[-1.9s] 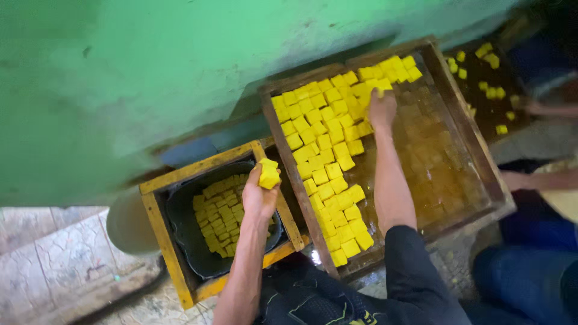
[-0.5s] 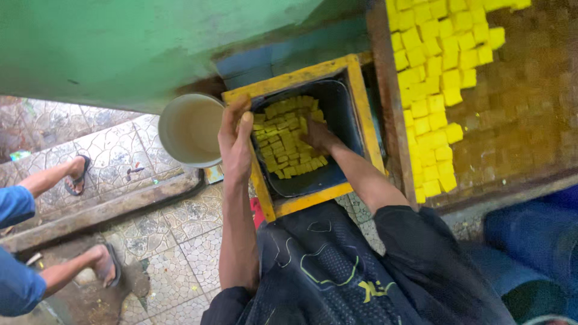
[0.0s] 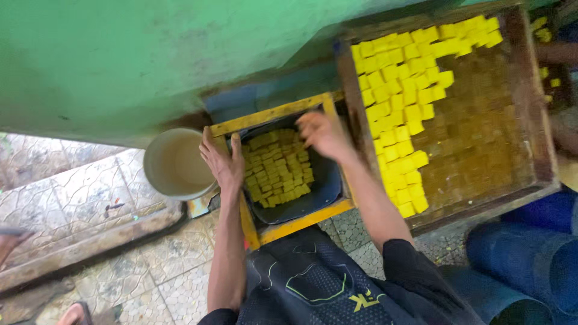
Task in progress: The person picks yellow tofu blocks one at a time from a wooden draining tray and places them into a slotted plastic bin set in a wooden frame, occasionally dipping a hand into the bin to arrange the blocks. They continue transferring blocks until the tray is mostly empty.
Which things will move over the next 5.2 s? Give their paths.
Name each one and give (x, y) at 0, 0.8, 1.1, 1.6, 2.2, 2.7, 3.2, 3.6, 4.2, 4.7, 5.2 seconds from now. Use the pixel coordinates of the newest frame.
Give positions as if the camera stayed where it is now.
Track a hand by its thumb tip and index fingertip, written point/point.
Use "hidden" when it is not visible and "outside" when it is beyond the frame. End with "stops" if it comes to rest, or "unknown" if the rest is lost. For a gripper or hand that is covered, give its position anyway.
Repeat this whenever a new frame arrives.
stack of yellow tofu blocks: (443, 80) (430, 71) (428, 57) (360, 101) (276, 135) hidden hidden hidden hidden hidden hidden
left hand: (235, 137)/(203, 128) (230, 134)/(198, 128) (229, 133)/(197, 126) (235, 130)/(201, 124) (242, 127)/(203, 118) (210, 183)/(184, 177) (275, 290)/(270, 281) outside/(362, 323) outside outside outside
right hand: (320, 119)/(314, 116) (432, 66)/(444, 63) (434, 48)/(445, 49) (362, 101)/(355, 93) (277, 160)/(272, 140) (282, 181)/(283, 166) outside/(370, 324) outside outside outside outside

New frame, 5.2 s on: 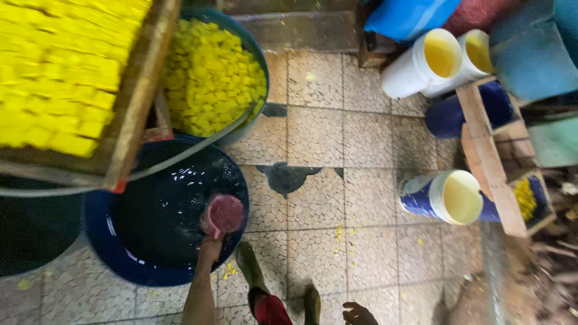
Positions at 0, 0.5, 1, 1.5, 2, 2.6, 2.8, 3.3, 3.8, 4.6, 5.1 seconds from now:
pink plastic water scoop: (223, 215) (205, 276) outside outside outside outside outside outside (275, 259) outside outside
left hand: (231, 228)/(227, 221) (235, 308)/(238, 320) outside outside outside outside outside outside outside outside outside
right hand: (333, 306)/(334, 297) (370, 287)/(369, 284) outside/(314, 323) outside outside outside outside outside (284, 288)/(279, 283) outside outside

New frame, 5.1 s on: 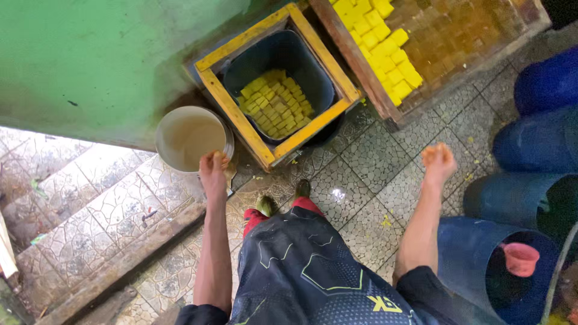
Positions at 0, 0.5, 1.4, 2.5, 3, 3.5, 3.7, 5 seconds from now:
stack of yellow tofu blocks: hidden hidden (403, 89) (342, 86) (330, 81) (312, 50) (283, 57) hidden
left hand: (218, 149)/(217, 144) (236, 225)/(232, 233) (356, 126)/(358, 121) (338, 71)/(348, 72) (321, 65)/(333, 68) (270, 43)/(301, 40) (247, 46)/(276, 39) (205, 95)/(206, 90)
right hand: (440, 138)/(436, 136) (329, 232)/(335, 232) (404, 94)/(414, 87) (382, 55)/(392, 44) (368, 62)/(378, 52) (326, 59)/(338, 32) (288, 68)/(305, 34) (295, 63)/(294, 51)

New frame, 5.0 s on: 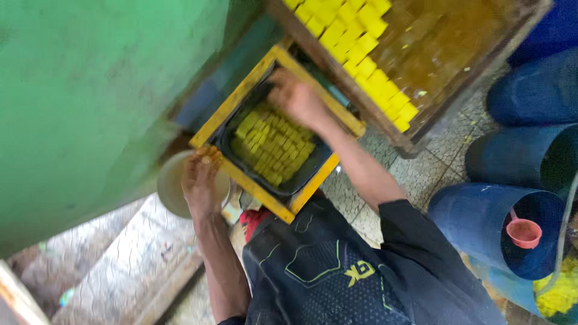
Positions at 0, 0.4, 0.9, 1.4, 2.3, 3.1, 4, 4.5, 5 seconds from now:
stack of yellow tofu blocks: hidden (368, 20) outside (301, 85) (276, 75) hidden hidden hidden hidden
left hand: (206, 159)/(205, 150) (259, 126)/(258, 117) (292, 82)/(293, 77) (286, 69)/(300, 66) (235, 87)/(252, 70) (183, 172)/(182, 164) (270, 64)/(273, 61) (274, 12)/(275, 18) outside
right hand: (286, 95)/(282, 83) (361, 17)/(371, 7) outside (331, 6)/outside (288, 72)/(287, 42) (238, 159)/(227, 147) outside unknown

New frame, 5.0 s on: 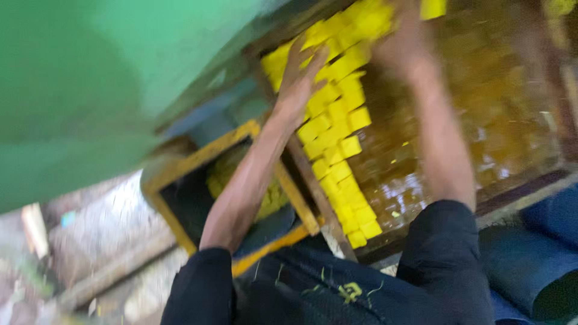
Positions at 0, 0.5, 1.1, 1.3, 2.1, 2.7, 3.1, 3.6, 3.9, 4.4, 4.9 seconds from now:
stack of yellow tofu blocks: (372, 18) (270, 133) (277, 124) (272, 126) (251, 78) (181, 136) (215, 135) (274, 195) hidden hidden hidden
stack of yellow tofu blocks: hidden outside outside outside (303, 65) (194, 152) hidden hidden hidden hidden hidden
left hand: (317, 52)/(311, 42) (256, 120)/(273, 118) (263, 112)/(276, 113) (260, 113)/(272, 113) (230, 69)/(245, 61) (139, 132)/(177, 95) (154, 134)/(165, 108) (130, 161)/(143, 143) (129, 169)/(141, 155) (218, 114)/(234, 108) (262, 92)/(275, 89)
right hand: (346, 62)/(354, 21) outside outside outside (300, 75)/(307, 42) (185, 179)/(169, 151) (213, 138)/(206, 129) (254, 197)/(260, 184) (264, 204)/(271, 191) (356, 68)/(359, 52) outside

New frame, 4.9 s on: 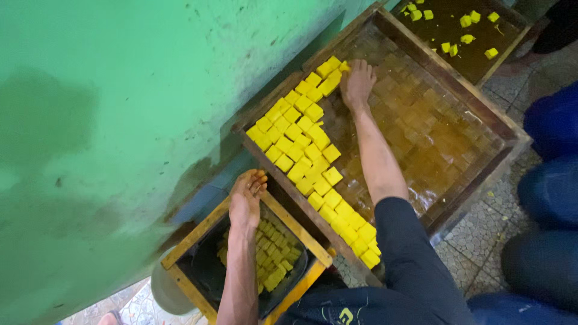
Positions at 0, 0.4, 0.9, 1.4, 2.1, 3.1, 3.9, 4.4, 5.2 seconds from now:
stack of yellow tofu blocks: (344, 68) (329, 77) (274, 155) (245, 186) (230, 172) (290, 232) hidden hidden hidden
stack of yellow tofu blocks: hidden hidden (326, 71) (317, 72) (249, 157) hidden hidden hidden hidden
stack of yellow tofu blocks: hidden hidden hidden hidden hidden hidden (334, 176) (322, 141) (314, 165)
left hand: (243, 176)/(253, 171) (259, 158)/(266, 155) (264, 144)/(268, 140) (230, 180)/(243, 176) (207, 178)/(222, 167) (162, 269)/(166, 253) (214, 227)/(220, 218) (244, 218)/(249, 212) (277, 172)/(287, 165)
right hand: (343, 66)/(354, 58) (325, 84)/(335, 74) (296, 97)/(299, 89) (315, 68)/(325, 63) (256, 165)/(255, 142) (274, 258)/(275, 242) (327, 173)/(336, 168) (320, 144)/(332, 136) (308, 189)/(311, 174)

